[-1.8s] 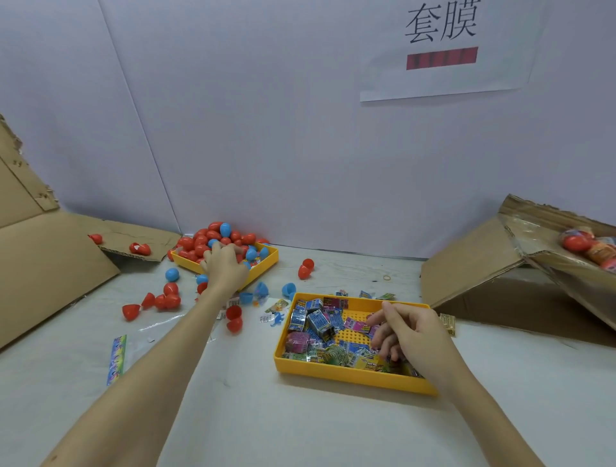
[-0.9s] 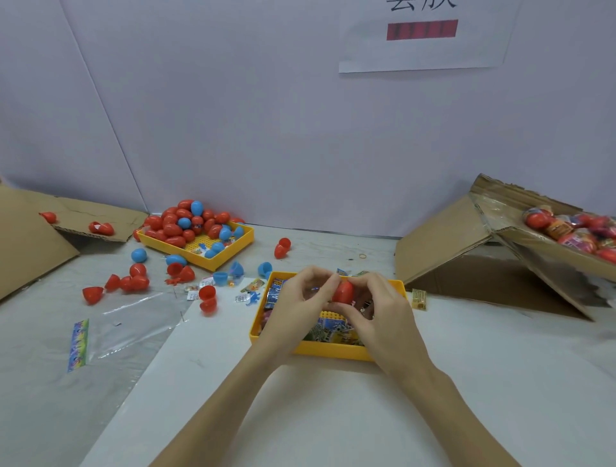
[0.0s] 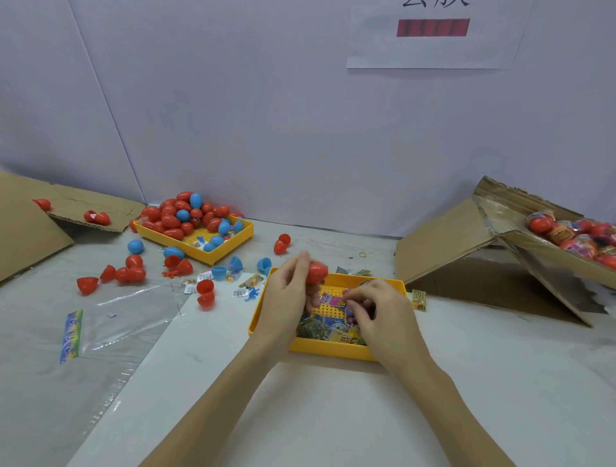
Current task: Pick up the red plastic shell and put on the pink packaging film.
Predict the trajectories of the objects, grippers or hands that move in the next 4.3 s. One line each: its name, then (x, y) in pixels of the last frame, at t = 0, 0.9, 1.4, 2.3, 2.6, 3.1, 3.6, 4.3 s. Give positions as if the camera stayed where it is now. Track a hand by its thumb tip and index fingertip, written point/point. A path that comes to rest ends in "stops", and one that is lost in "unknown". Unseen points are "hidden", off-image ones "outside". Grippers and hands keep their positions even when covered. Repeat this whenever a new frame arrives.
red plastic egg shell: (317, 272) (316, 277) (323, 287) (335, 277) (338, 283) (342, 283) (337, 285) (341, 281)
pink packaging film sleeve: (350, 312) (348, 294) (351, 291) (360, 276) (357, 281) (362, 280) (355, 279) (355, 278)
left hand: (306, 251)/(325, 271) (315, 271)/(318, 265) (346, 278)/(339, 276) (334, 277)/(340, 261) (341, 281)/(347, 266) (340, 275)/(347, 266) (342, 283)/(347, 270) (344, 283)/(341, 267)
right hand: (350, 298)/(344, 296) (340, 305)/(342, 305) (356, 282)/(354, 297) (368, 278)/(368, 278) (364, 279)/(362, 279) (368, 279)/(367, 283) (360, 280)/(356, 284) (352, 284)/(359, 276)

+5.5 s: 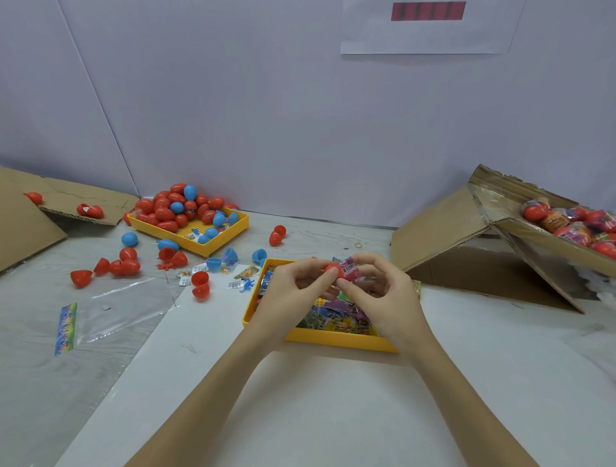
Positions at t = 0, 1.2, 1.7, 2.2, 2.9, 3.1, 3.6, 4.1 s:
right hand: (340, 278)/(346, 262) (339, 283)/(342, 264) (349, 270)/(349, 256) (353, 267)/(349, 259) (361, 260)/(354, 271) stops

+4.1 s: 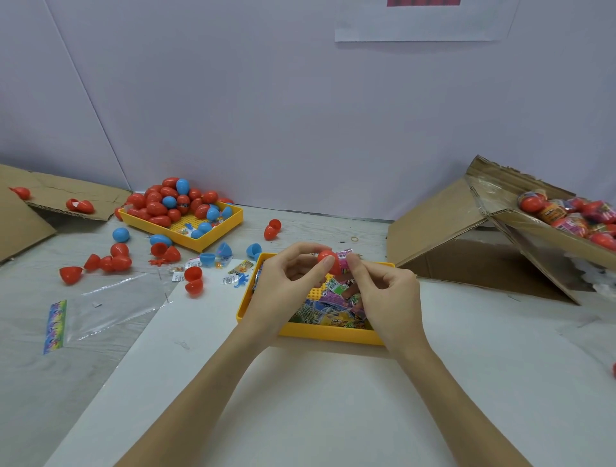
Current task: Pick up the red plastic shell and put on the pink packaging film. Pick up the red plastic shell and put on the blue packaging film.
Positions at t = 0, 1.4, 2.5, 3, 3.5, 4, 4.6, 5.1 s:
red plastic egg shell: (330, 261) (335, 258) (339, 267) (468, 182) hidden hidden hidden hidden
pink packaging film sleeve: (344, 260) (343, 266) (341, 268) (471, 179) hidden hidden hidden hidden
left hand: (331, 255)/(329, 246) (341, 269)/(333, 240) (333, 272)/(330, 247) (305, 243)/(319, 257) (283, 255)/(281, 252) (211, 215)/(206, 223) (177, 220)/(182, 197) (209, 222)/(210, 206)
right hand: (352, 254)/(341, 260) (349, 250)/(330, 266) (350, 258)/(332, 268) (453, 188)/(435, 172) (363, 248)/(340, 268) (347, 261)/(335, 283) stops

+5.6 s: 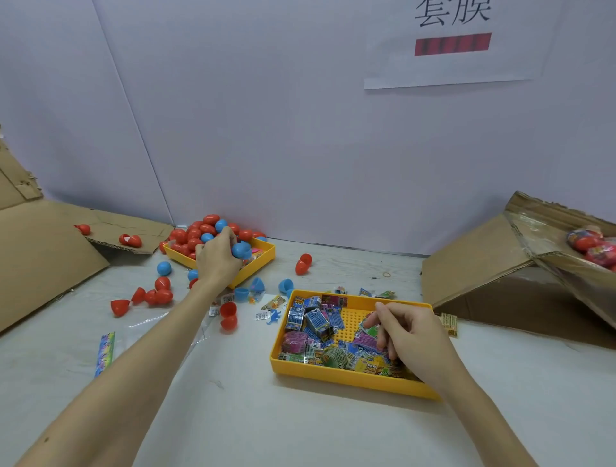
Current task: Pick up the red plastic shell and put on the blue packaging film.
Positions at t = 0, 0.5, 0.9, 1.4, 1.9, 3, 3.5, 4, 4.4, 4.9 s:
red plastic egg shell: hidden (299, 260) (369, 307) (370, 304) (369, 303) (343, 307) (351, 315) (346, 312) (361, 305) (362, 305)
blue packaging film sleeve: hidden hidden hidden hidden hidden (362, 332) (367, 308) (366, 305) (382, 310) (382, 306)
left hand: (234, 257)/(233, 245) (305, 256)/(298, 248) (356, 298)/(367, 288) (361, 300)/(365, 292) (363, 302)/(369, 286) (341, 295)/(346, 291) (372, 310)/(366, 306) (364, 304)/(363, 304) (358, 305)/(365, 288) (360, 300)/(362, 290)
right hand: (379, 302)/(367, 325) (378, 305)/(365, 319) (368, 312)/(370, 297) (370, 309)/(371, 297) (374, 304)/(374, 296) (367, 322)/(371, 324) (378, 302)/(378, 314) (380, 299)/(370, 293) (387, 295)/(382, 317) (394, 292)/(377, 314)

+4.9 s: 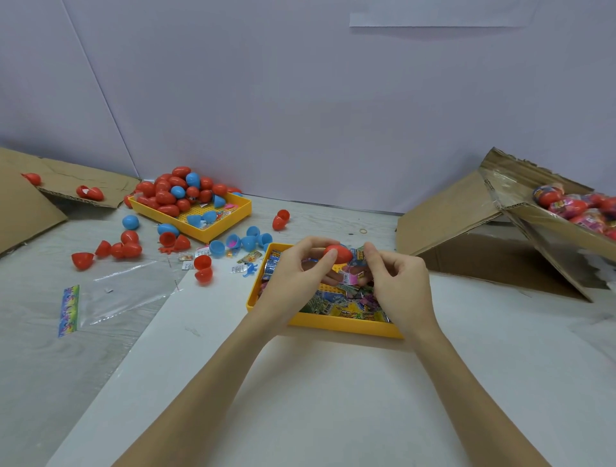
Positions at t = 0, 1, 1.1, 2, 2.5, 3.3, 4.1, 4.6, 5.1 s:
red plastic egg shell: (339, 254) (336, 254) (336, 254) (337, 253) (339, 251) (342, 251) (346, 254) (354, 260) (354, 259)
blue packaging film sleeve: (358, 255) (350, 251) (350, 251) (350, 253) (352, 252) (350, 261) (353, 267) (359, 268) (358, 265)
left hand: (337, 249)/(339, 241) (339, 254)/(338, 240) (338, 254)/(338, 240) (337, 251)/(339, 233) (337, 250)/(340, 232) (343, 250)/(342, 232) (355, 249)/(350, 243) (354, 256)/(349, 252) (354, 256)/(356, 246)
right hand: (370, 241)/(353, 263) (347, 263)/(347, 245) (346, 264)/(348, 245) (344, 260)/(347, 238) (357, 253)/(354, 235) (354, 251)/(347, 252) (356, 244)/(336, 266) (359, 248)/(338, 268) (361, 249)/(343, 266)

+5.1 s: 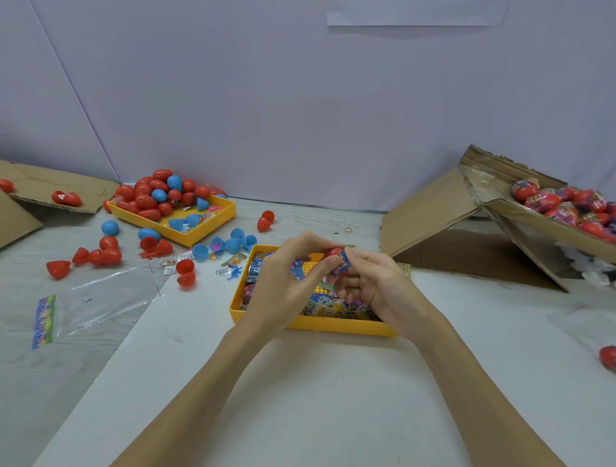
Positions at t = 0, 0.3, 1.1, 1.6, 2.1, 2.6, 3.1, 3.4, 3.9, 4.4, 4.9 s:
red plastic egg shell: (336, 259) (337, 260) (321, 250) (321, 269) (332, 253) (330, 256) (327, 258) (328, 259) (333, 252) (326, 253) (324, 254)
blue packaging film sleeve: (340, 265) (340, 265) (328, 250) (325, 261) (334, 250) (332, 253) (330, 254) (331, 255) (331, 255) (321, 253) (321, 253)
left hand: (336, 256)/(337, 245) (333, 256)/(337, 246) (328, 259)/(324, 224) (311, 262)/(325, 256) (325, 259)/(326, 242) (313, 258)/(317, 247) (313, 260)/(312, 254) (311, 260)/(309, 255) (314, 248)/(319, 241) (323, 254)/(328, 241) (327, 258)/(324, 238)
right hand: (343, 249)/(326, 266) (343, 249)/(324, 265) (340, 249)/(328, 246) (327, 262)/(328, 246) (333, 259)/(329, 237) (328, 266)/(327, 243) (325, 267)/(328, 247) (324, 267)/(331, 248) (326, 266)/(335, 239) (334, 257)/(333, 249) (327, 262)/(335, 250)

